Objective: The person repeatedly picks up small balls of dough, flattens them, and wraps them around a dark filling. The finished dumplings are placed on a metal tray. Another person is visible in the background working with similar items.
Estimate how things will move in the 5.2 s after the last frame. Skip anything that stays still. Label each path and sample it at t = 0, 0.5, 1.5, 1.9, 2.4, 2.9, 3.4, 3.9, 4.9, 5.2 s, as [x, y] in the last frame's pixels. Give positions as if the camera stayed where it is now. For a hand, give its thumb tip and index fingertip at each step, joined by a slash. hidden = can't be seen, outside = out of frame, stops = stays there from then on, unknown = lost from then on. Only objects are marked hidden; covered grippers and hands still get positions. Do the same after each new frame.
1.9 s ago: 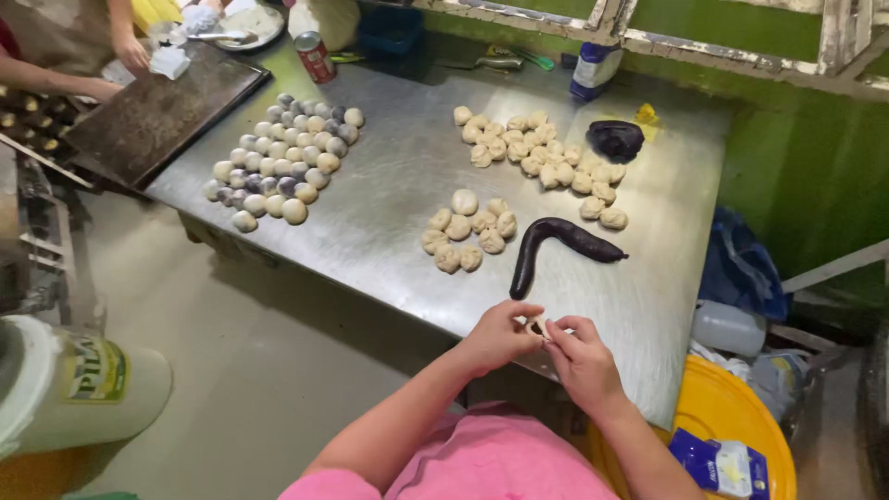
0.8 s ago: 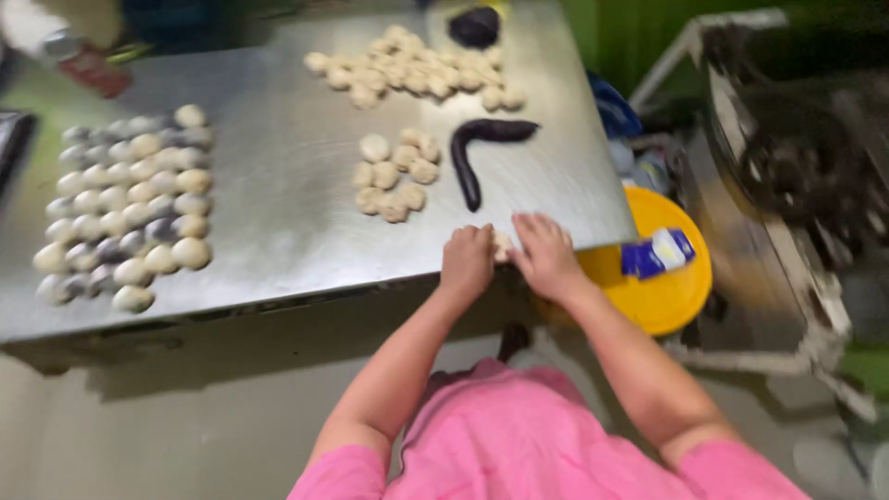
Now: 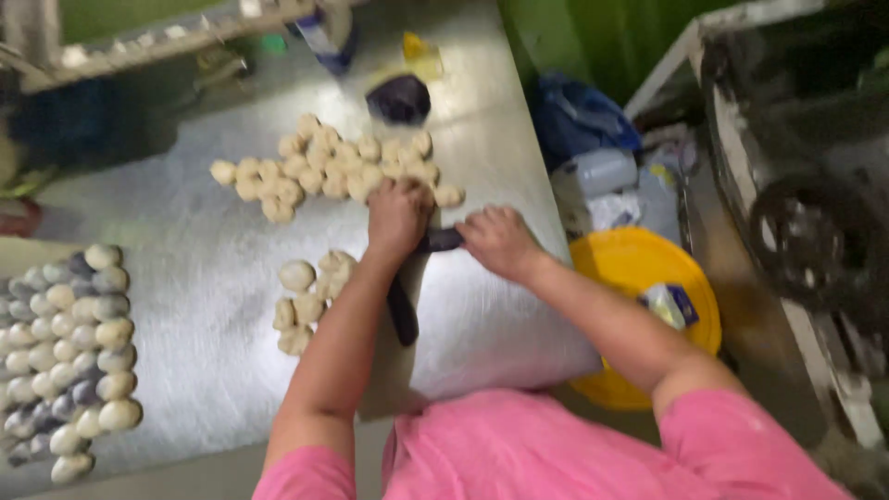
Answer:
dark purple filling log: [421, 243] [382, 244] stops
pale dough ball: [414, 196] [347, 336] [317, 408] [373, 384] [381, 392] [398, 376] [400, 363] [395, 362] hidden hidden
pale dough ball: [447, 196] [376, 297] [452, 280] [452, 280] [452, 280] [452, 280] [452, 280] [452, 280] [447, 269] [440, 289]
piece of dark purple filling: hidden [517, 220] [335, 391] [365, 363] hidden hidden hidden hidden hidden hidden
piece of dark purple filling: hidden hidden hidden hidden hidden hidden hidden hidden [465, 260] [437, 293]
left hand: [429, 201]/[425, 198] [359, 338]/[351, 347] [320, 391]/[319, 377] [368, 368]/[356, 360] [366, 393]/[374, 386] [393, 365]/[396, 362] [395, 362]/[397, 352] [382, 368]/[386, 361] [445, 273]/[444, 262] [432, 309]/[423, 283]
right hand: [458, 242]/[454, 225] [511, 228]/[513, 213] [422, 336]/[417, 292] [408, 373]/[383, 354] [404, 370]/[392, 335] [416, 386]/[406, 346] [405, 360]/[406, 350] [419, 370]/[418, 358] [459, 273]/[469, 230] [440, 287]/[433, 280]

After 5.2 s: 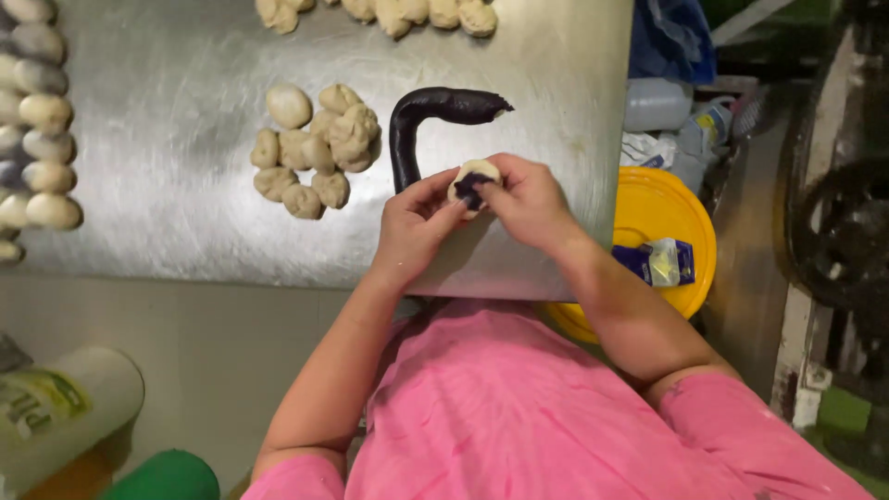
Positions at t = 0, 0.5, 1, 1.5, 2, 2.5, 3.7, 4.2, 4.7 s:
pale dough ball: [475, 185] [419, 238] [405, 244] [417, 237] [400, 164] [379, 76] stops
pale dough ball: hidden hidden hidden hidden hidden [516, 93] [391, 237] [379, 245] [384, 222]
piece of dark purple filling: [472, 189] [420, 247] hidden hidden hidden hidden hidden hidden hidden
left hand: [462, 205]/[460, 171] [406, 241]/[406, 229] [383, 258]/[386, 221] [421, 246]/[422, 235] [402, 85]/[400, 58] [514, 96]/[521, 89] [383, 257]/[382, 248] [370, 253]/[375, 243] [380, 227]/[368, 205]
right hand: [477, 183]/[472, 171] [434, 258]/[407, 225] [404, 266]/[425, 228] [488, 146]/[496, 104] [524, 116]/[523, 107] [509, 119]/[572, 60] [392, 250]/[393, 248] [367, 262]/[377, 256] [459, 124]/[458, 78]

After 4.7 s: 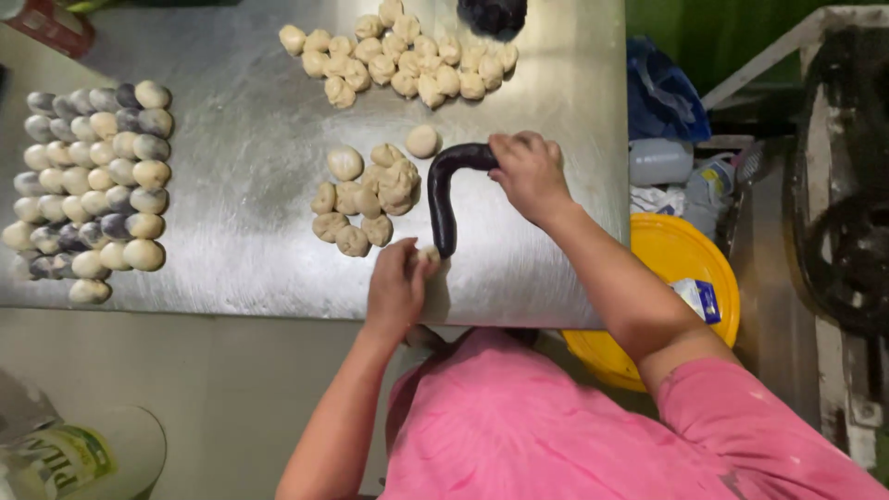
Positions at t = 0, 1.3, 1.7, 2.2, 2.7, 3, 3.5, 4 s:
dark purple filling log: [442, 167] [442, 161] [442, 161] [442, 161] [442, 161] [440, 168] [425, 178] [425, 178]
pale dough ball: [426, 258] [364, 161] stops
pale dough ball: hidden [487, 232] [428, 278] [431, 288] [434, 281] [440, 286] [405, 209] [368, 125]
piece of dark purple filling: hidden hidden hidden hidden hidden hidden [553, 151] [501, 166]
left hand: [424, 261]/[414, 242] [464, 252]/[479, 211] [424, 293]/[429, 261] [410, 299]/[415, 280] [423, 295]/[425, 291] [435, 289]/[437, 290] [406, 120]/[397, 123] [488, 155]/[511, 144]
right hand: [489, 174]/[488, 138] [484, 236]/[483, 223] [448, 304]/[420, 278] [440, 296]/[439, 278] [447, 285]/[444, 285] [489, 166]/[486, 136] [547, 155]/[548, 139] [500, 175]/[518, 129]

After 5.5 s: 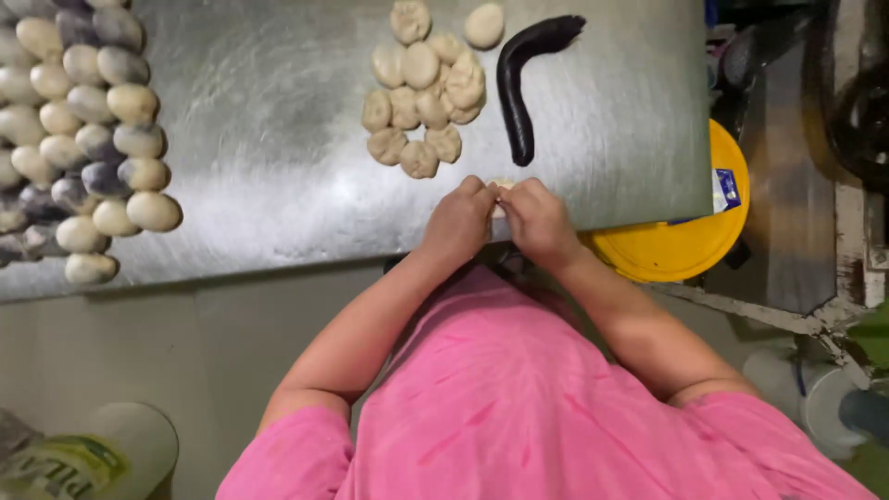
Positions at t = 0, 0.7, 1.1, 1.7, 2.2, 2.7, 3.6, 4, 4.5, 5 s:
pale dough ball: [500, 189] [544, 142] [529, 85] [508, 7] stops
pale dough ball: hidden hidden hidden [578, 73] [528, 164] [511, 192] [512, 187] [509, 160] [504, 122] [498, 78]
pale dough ball: hidden hidden hidden hidden hidden hidden hidden hidden outside [530, 143]
piece of dark purple filling: hidden hidden [644, 38] [587, 67] [542, 166] hidden hidden hidden hidden hidden
left hand: [495, 200]/[496, 195] [561, 142]/[568, 147] outside [568, 50]/[602, 23] [543, 177]/[550, 136] [514, 202]/[516, 203] [529, 190]/[532, 172] outside outside [519, 140]/[530, 112]
right hand: [498, 201]/[497, 197] [566, 30]/[559, 18] [638, 48]/[649, 18] [576, 85]/[586, 70] [543, 161]/[542, 146] [518, 198]/[517, 198] [569, 45]/[575, 7] [585, 5]/[591, 9] outside [544, 162]/[537, 130]

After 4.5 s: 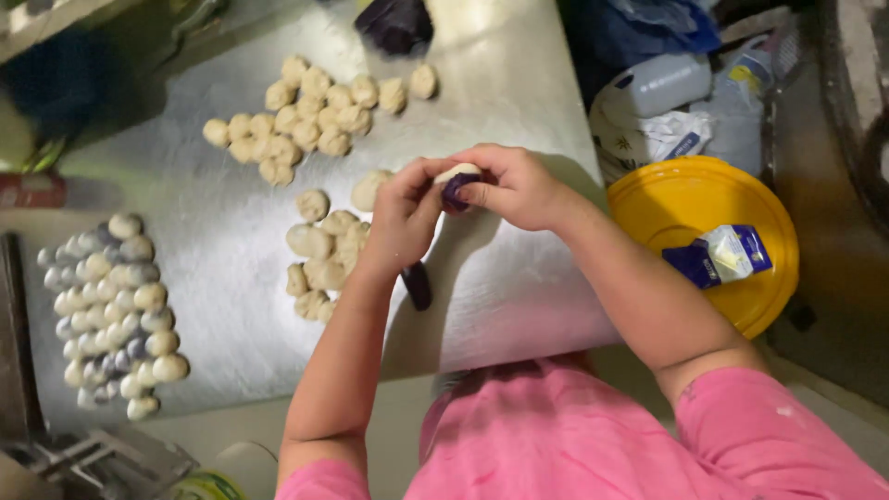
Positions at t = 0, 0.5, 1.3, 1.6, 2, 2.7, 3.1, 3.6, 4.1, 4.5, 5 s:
dark purple filling log: [413, 272] [413, 272] [413, 272] [413, 272] [404, 235] [401, 258] [401, 258] [401, 258] [401, 258] [407, 248] [409, 264]
pale dough ball: [399, 279] [377, 253] stops
pale dough ball: [458, 179] [371, 338] [401, 345] [403, 349] [346, 309] hidden hidden hidden hidden hidden hidden
pale dough ball: [393, 94] [393, 94] [393, 94] [393, 94] [393, 94] [447, 134] [398, 272] [414, 343] [420, 335] [365, 264] [353, 246]
left hand: [444, 183]/[459, 168] [361, 336]/[356, 321] [393, 359]/[388, 336] [391, 350]/[397, 342] [347, 310]/[347, 301] [428, 136]/[437, 119] [388, 281]/[383, 267] [399, 366]/[401, 357] [407, 354]/[410, 342] [357, 285]/[356, 278] [440, 87]/[427, 78]
right hand: [451, 190]/[443, 164] [393, 347]/[375, 327] [416, 349]/[422, 335] [407, 372]/[401, 342] [434, 202]/[412, 173] [445, 149]/[445, 98] [416, 299]/[381, 259] [412, 355]/[415, 353] [413, 359]/[417, 349] [406, 217]/[397, 188] [475, 164]/[485, 124]

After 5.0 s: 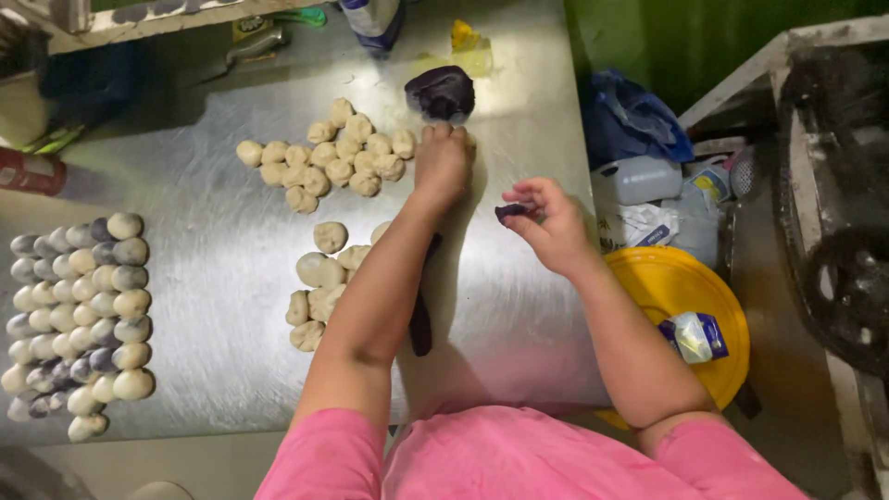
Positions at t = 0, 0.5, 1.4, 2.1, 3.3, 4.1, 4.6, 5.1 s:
pale dough ball: [377, 274] [369, 256] [369, 256] [369, 256] [369, 256] [369, 256] [369, 256] hidden
pale dough ball: [447, 135] [452, 286] [401, 389] [360, 265] [349, 258] [349, 258] [349, 258] hidden
pale dough ball: hidden hidden hidden hidden [357, 412] [405, 402] [408, 396] [325, 252]
piece of dark purple filling: [511, 211] [455, 287] hidden hidden hidden hidden hidden hidden
left hand: [473, 148]/[462, 138] [439, 297]/[441, 270] [394, 395]/[398, 389] [378, 270]/[368, 278] [340, 405]/[348, 396] [403, 408]/[404, 394] [423, 411]/[406, 392] [344, 260]/[337, 235]
right hand: [503, 221]/[517, 188] [464, 288]/[445, 270] [404, 398]/[400, 390] [424, 264]/[418, 245] [367, 415]/[365, 391] [411, 404]/[411, 399] [430, 367]/[434, 361] [426, 347]/[436, 347]

